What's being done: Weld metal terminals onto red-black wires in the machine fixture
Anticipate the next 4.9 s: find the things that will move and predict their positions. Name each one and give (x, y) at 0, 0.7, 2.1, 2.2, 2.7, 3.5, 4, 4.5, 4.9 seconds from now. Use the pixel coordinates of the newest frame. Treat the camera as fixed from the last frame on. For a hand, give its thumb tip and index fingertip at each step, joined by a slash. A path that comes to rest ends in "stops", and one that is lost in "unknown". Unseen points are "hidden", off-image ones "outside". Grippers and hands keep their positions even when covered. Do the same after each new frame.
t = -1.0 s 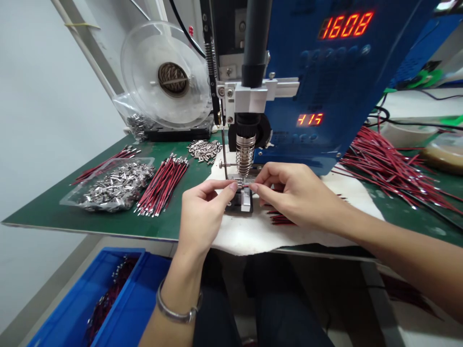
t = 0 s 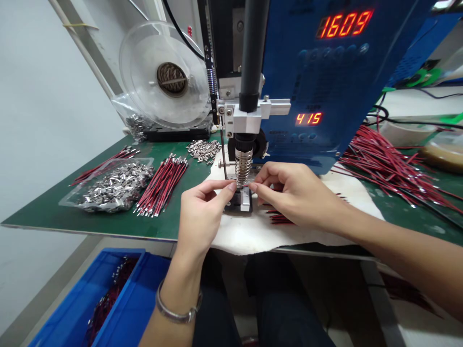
red-black wire pair: (249, 186) (249, 186) (249, 185) (249, 185) (250, 185) (252, 201) stops
small metal terminal: (238, 186) (238, 186) (238, 185) (238, 185) (239, 185) (240, 197) stops
left hand: (238, 185)/(234, 185) (237, 185)/(233, 185) (238, 184)/(234, 185) (238, 185)/(234, 186) (237, 186)/(235, 187) (235, 196)/(233, 198) stops
right hand: (251, 186)/(256, 191) (253, 186)/(257, 191) (251, 186)/(256, 190) (250, 186)/(255, 190) (254, 188)/(258, 192) (257, 201)/(274, 207) (260, 198)/(265, 199) (260, 199)/(262, 200) (263, 201)/(262, 200)

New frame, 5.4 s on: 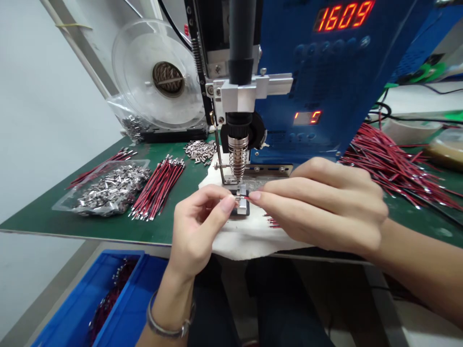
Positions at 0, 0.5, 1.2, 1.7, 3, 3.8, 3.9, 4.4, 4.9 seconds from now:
small metal terminal: (237, 198) (236, 199) (234, 197) (233, 189) (238, 190) stops
left hand: (230, 198)/(233, 204) (229, 197)/(235, 208) (228, 195)/(232, 205) (229, 189)/(221, 186) (203, 184)/(204, 199) stops
right hand: (266, 201)/(259, 202) (264, 208)/(257, 201) (260, 205)/(257, 201) (251, 192)/(249, 194) (259, 193)/(249, 197) stops

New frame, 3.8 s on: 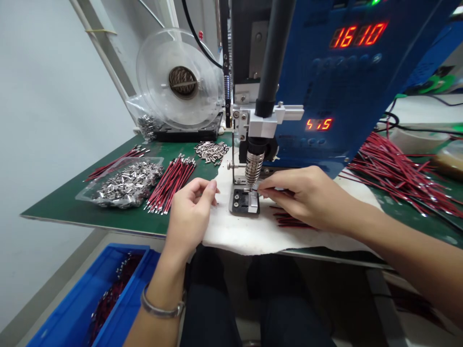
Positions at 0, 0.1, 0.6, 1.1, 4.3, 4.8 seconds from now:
left hand: (217, 183)/(216, 196) (217, 183)/(216, 196) (217, 184)/(217, 197) (217, 184)/(217, 196) (132, 189)/(117, 180) (132, 185)/(132, 180)
right hand: (269, 192)/(259, 195) (269, 192)/(259, 195) (268, 192)/(260, 195) (270, 192)/(261, 195) (299, 204)/(295, 205) (283, 205)/(287, 209)

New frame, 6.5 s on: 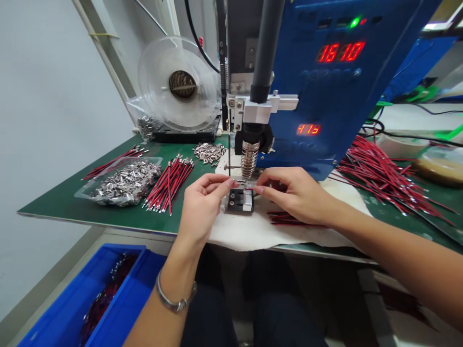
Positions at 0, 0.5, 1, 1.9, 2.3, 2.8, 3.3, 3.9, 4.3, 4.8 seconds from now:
left hand: (237, 179)/(230, 179) (244, 185)/(240, 186) (243, 185)/(240, 187) (242, 186)/(239, 184) (242, 187)/(239, 185) (242, 186)/(239, 184) (243, 186)/(239, 185) (244, 186)/(240, 190) stops

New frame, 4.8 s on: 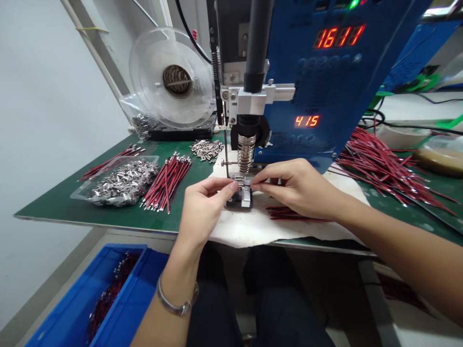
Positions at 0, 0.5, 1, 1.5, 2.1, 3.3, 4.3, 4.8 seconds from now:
red-black wire pair: (251, 185) (252, 185) (252, 185) (252, 185) (252, 185) (252, 185) (274, 181) (404, 162)
small metal terminal: (240, 183) (241, 183) (241, 184) (241, 184) (241, 183) (241, 184) (253, 186) hidden
left hand: (240, 184)/(237, 187) (235, 179)/(233, 182) (233, 179)/(231, 182) (234, 178)/(231, 183) (234, 178)/(232, 183) (234, 178)/(232, 184) (230, 176)/(227, 181) (229, 175)/(225, 179)
right hand: (257, 186)/(251, 189) (257, 186)/(252, 190) (257, 187)/(252, 190) (258, 187)/(252, 190) (257, 187)/(252, 190) (257, 187)/(251, 189) (268, 186)/(260, 188) (391, 167)/(383, 163)

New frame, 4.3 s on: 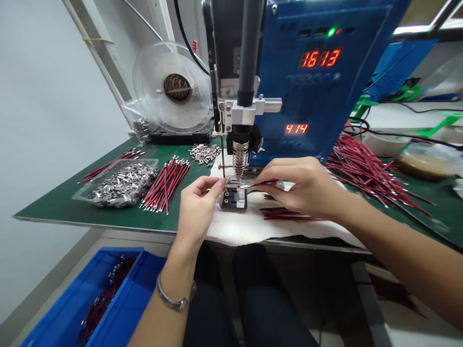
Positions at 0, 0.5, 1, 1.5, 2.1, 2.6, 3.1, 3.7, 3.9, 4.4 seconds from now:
red-black wire pair: (266, 183) (382, 167) (384, 159) (375, 164) (356, 195) (381, 167) (159, 184) hidden hidden hidden
small metal terminal: (247, 188) hidden hidden hidden (327, 186) hidden hidden hidden hidden hidden
red-black wire pair: hidden (296, 198) (296, 198) (296, 198) (296, 198) (296, 198) (296, 198) (296, 198) (296, 198) (280, 197)
left hand: (226, 179)/(224, 184) (225, 178)/(221, 181) (221, 175)/(221, 185) (217, 173)/(218, 184) (217, 176)/(218, 184) (217, 175)/(219, 184) (217, 185)/(214, 192) (142, 173)/(144, 173) (137, 181)/(138, 173) (139, 176)/(136, 176)
right hand: (261, 188)/(254, 190) (371, 171)/(365, 168) (377, 159)/(375, 160) (364, 162)/(363, 166) (345, 197)/(338, 197) (370, 166)/(367, 170) (158, 176)/(165, 174) (266, 199)/(269, 203) (285, 201)/(282, 201) (279, 200)/(276, 200)

